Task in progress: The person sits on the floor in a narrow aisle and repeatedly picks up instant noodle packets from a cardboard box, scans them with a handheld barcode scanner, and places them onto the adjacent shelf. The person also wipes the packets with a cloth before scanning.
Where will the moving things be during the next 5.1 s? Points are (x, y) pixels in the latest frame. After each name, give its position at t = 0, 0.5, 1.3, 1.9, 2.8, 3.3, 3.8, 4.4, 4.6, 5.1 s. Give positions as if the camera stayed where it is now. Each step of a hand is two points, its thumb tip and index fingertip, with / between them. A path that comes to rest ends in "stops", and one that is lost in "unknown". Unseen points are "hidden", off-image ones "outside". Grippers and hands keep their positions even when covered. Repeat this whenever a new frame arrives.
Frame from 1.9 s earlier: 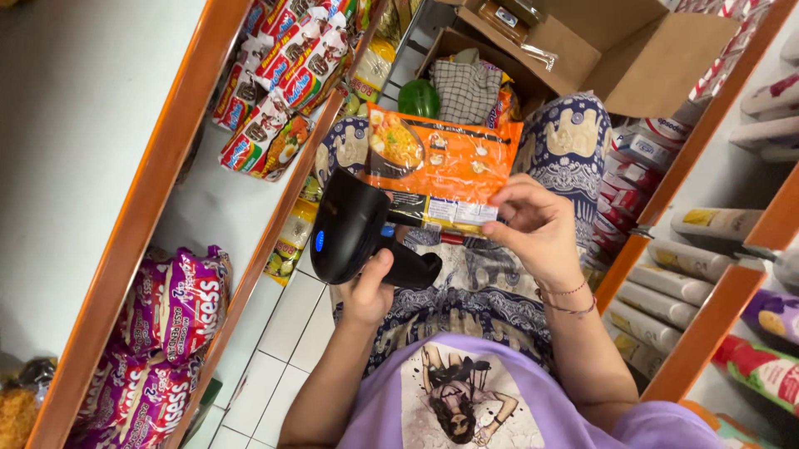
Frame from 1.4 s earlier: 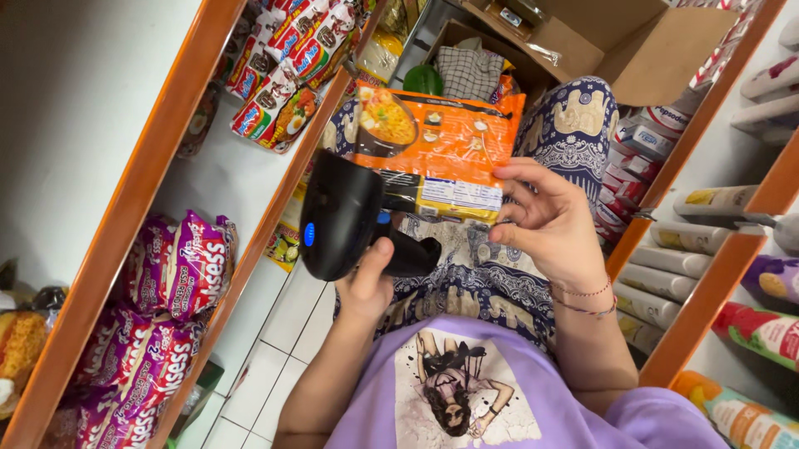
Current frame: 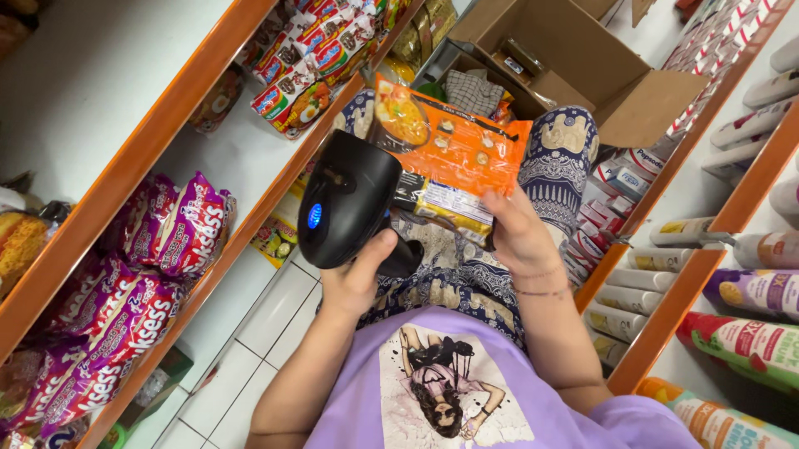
black handheld barcode scanner: (351, 203) (443, 238) (443, 189) (392, 159) (353, 162) (335, 184) (346, 117) (364, 87) (367, 81) (380, 91)
orange Mie Sedaap noodle packet: (449, 160) (474, 135) (471, 116) (425, 122) (386, 146) (393, 150) (397, 96) (407, 85) (411, 88) (414, 89)
left hand: (391, 237)/(380, 204) (442, 271)/(440, 229) (444, 212)/(444, 172) (431, 179)/(366, 108) (390, 172)/(346, 128) (380, 201)/(342, 150) (384, 132)/(355, 91) (408, 89)/(334, 42) (408, 85)/(323, 36) (420, 96)/(368, 47)
right hand: (484, 192)/(467, 153) (507, 150)/(498, 127) (471, 126)/(493, 92) (465, 82)/(482, 24) outside outside (439, 43)/(408, 8) (422, 44)/outside (418, 40)/outside (425, 36)/outside

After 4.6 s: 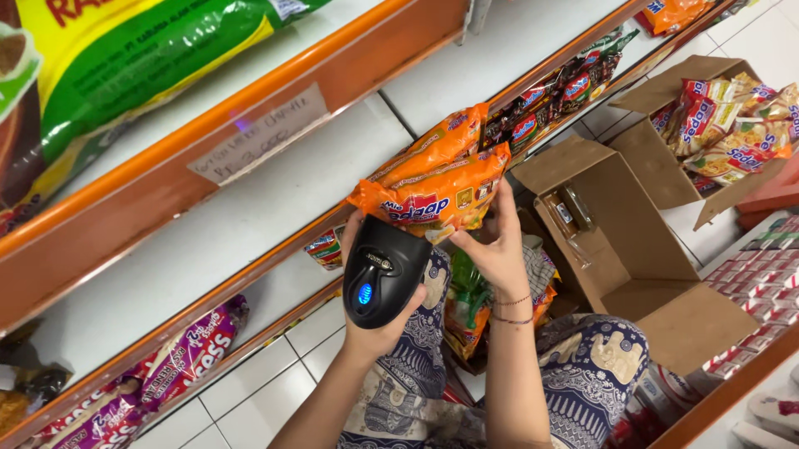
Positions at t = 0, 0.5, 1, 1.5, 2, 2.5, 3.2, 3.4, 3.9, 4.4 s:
black handheld barcode scanner: (385, 272) (396, 282) (427, 291) (427, 200) (439, 203) (434, 245) (427, 262) (444, 259) (473, 285) (517, 306)
orange Mie Sedaap noodle packet: (437, 200) (440, 201) (506, 207) (475, 104) (443, 96) (440, 87) (327, 61) stops
orange Mie Sedaap noodle packet: (431, 147) (431, 156) (465, 160) (464, 47) hidden hidden hidden hidden hidden hidden
orange Mie Sedaap noodle packet: hidden hidden hidden hidden hidden hidden hidden (519, 302) (511, 295) (618, 316)
left hand: (424, 287)/(356, 216) (433, 295)/(396, 241) (435, 271)/(427, 238) (451, 219)/(433, 166) (453, 226)/(441, 172) (453, 263)/(436, 220) (444, 289)/(423, 254) (455, 285)/(444, 269) (476, 311)/(467, 309) (495, 333)/(499, 293)
right hand: (448, 231)/(489, 166) (457, 223)/(489, 158) (486, 202)/(519, 160) (478, 119)/(517, 53) (460, 98)/(506, 54) (404, 107)/(506, 28) (473, 168)/(536, 122) (518, 255)/(549, 243) (493, 303)/(509, 299) (605, 326)/(631, 321)

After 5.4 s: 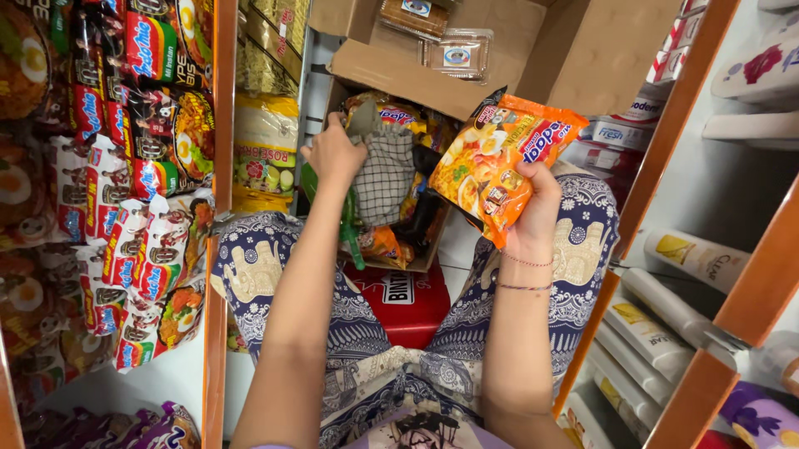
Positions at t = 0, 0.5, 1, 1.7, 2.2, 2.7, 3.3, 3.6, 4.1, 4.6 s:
orange Mie Sedaap noodle packet: (502, 162) (495, 171) (456, 206) (505, 284) (546, 441) outside (485, 375) (532, 245) (531, 193) (517, 202)
olive-grey cloth: (362, 118) (304, 105) (381, 174) (451, 408) outside (388, 409) (472, 439) (455, 295) (400, 242) (413, 249)
grey checkered cloth: (385, 175) (363, 150) (372, 156) (385, 164) stops
green spray bottle: (347, 218) (347, 218) (347, 218) (347, 218) (347, 218) (347, 218) (347, 218) (347, 218) (347, 218) (329, 201)
left hand: (361, 147)/(340, 119) (328, 120)/(315, 122) (366, 161)/(362, 146) (457, 389)/(407, 295) outside (356, 357)/(382, 325) (473, 430)/(479, 377) (433, 334)/(462, 314) (387, 211)/(367, 182) (361, 253)/(331, 206)
right hand: (520, 167)/(505, 130) (523, 171)/(511, 129) (482, 197)/(456, 157) (523, 277)/(447, 230) (539, 416)/(499, 327) outside/(530, 362) (491, 375)/(470, 309) (590, 247)/(549, 198) (592, 195)/(555, 151) (577, 194)/(539, 159)

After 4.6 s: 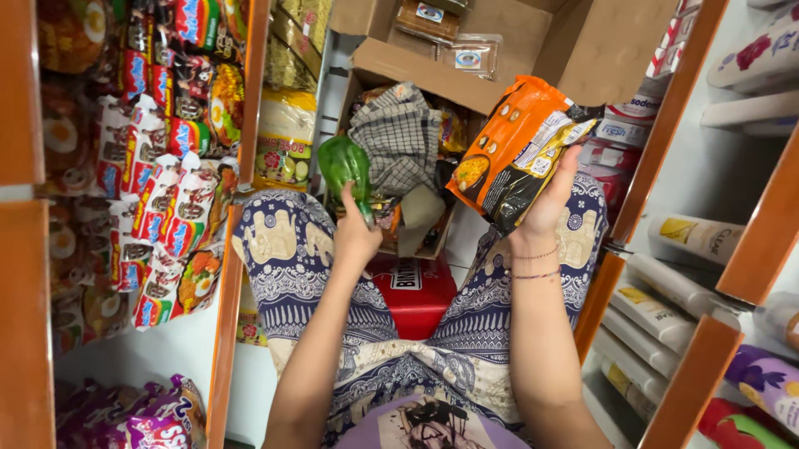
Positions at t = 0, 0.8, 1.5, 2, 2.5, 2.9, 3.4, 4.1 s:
orange Mie Sedaap noodle packet: (522, 152) (561, 159) (534, 151) (511, 153) (511, 250) (478, 279) (472, 353) (498, 310)
grey checkered cloth: (397, 137) (397, 137) (402, 133) (374, 128) (438, 384) (463, 442) (386, 370) outside
green spray bottle: (345, 171) (534, 35) (538, 65) stops
left hand: (374, 224)/(347, 177) (517, 85)/(523, 52) (407, 165)/(408, 135) (360, 152)/(354, 137) (460, 403)/(452, 363) outside/(482, 447) outside/(410, 348) outside
right hand: (579, 148)/(544, 119) (633, 159)/(594, 125) (596, 142)/(557, 111) (568, 135)/(533, 109) (506, 266)/(461, 240) (546, 306)/(488, 294) (536, 397)/(474, 309) (529, 386)/(478, 321)

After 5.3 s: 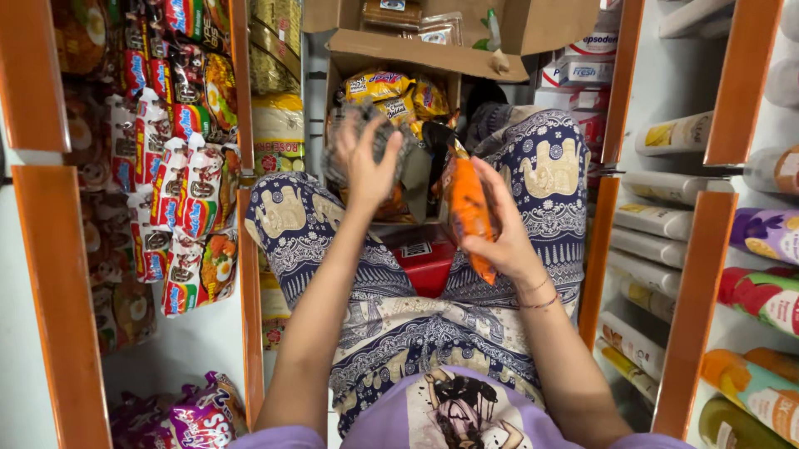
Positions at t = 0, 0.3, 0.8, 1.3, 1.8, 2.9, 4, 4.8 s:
black handheld barcode scanner: (439, 135) (439, 135) (439, 135) (439, 135) (438, 147) (420, 139) (473, 333) (311, 379)
orange Mie Sedaap noodle packet: (467, 210) (443, 205) (471, 214) (531, 182) (562, 155) (553, 158) (524, 210) (440, 236)
left hand: (399, 135)/(379, 118) (428, 171)/(435, 173) (415, 185)/(425, 181) (432, 120)/(431, 114) (443, 167)/(415, 144) (373, 129)/(413, 118) (485, 404)/(486, 347) outside/(353, 310)
right hand: (459, 244)/(476, 162) (439, 249)/(457, 171) (513, 211)/(505, 176) (576, 193)/(584, 179) (609, 179)/(606, 175) (598, 180)/(606, 173) (574, 242)/(581, 220) (458, 323)/(444, 341)

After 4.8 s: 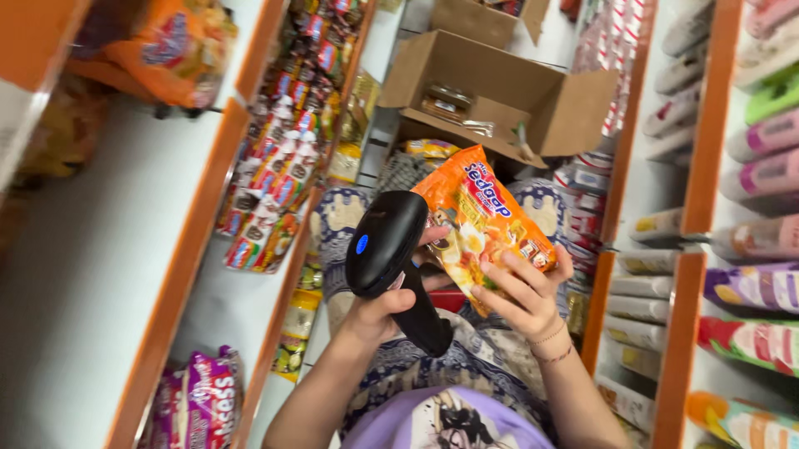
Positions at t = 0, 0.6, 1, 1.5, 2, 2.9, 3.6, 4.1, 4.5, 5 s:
black handheld barcode scanner: (391, 252) (269, 273) (279, 190) (305, 139) (315, 181) (319, 193) (383, 214) (408, 215) stops
orange Mie Sedaap noodle packet: (481, 224) (363, 169) (349, 77) (309, 21) (280, 57) (253, 48) (195, 81) stops
yellow Mie Sedaap noodle packet: (450, 164) (450, 164) (450, 164) (450, 164) (450, 164) (450, 164) (450, 164) (450, 164) (446, 169) (476, 170)
left hand: (408, 298)/(428, 219) (328, 303)/(285, 217) (351, 211)/(308, 169) (364, 157)/(326, 132) (369, 191)/(331, 163) (371, 212)/(351, 192) (402, 219)/(402, 211) (424, 219)/(425, 216) (424, 221)/(423, 221) (427, 221)/(429, 211)
right hand: (489, 285)/(478, 289) (434, 199)/(394, 162) (369, 86)/(366, 18) (290, 80)/outside (258, 89)/outside (254, 97)/outside (446, 177)/(458, 152) (464, 200)/(462, 178) (461, 199)/(464, 193) (504, 170)/(505, 173)

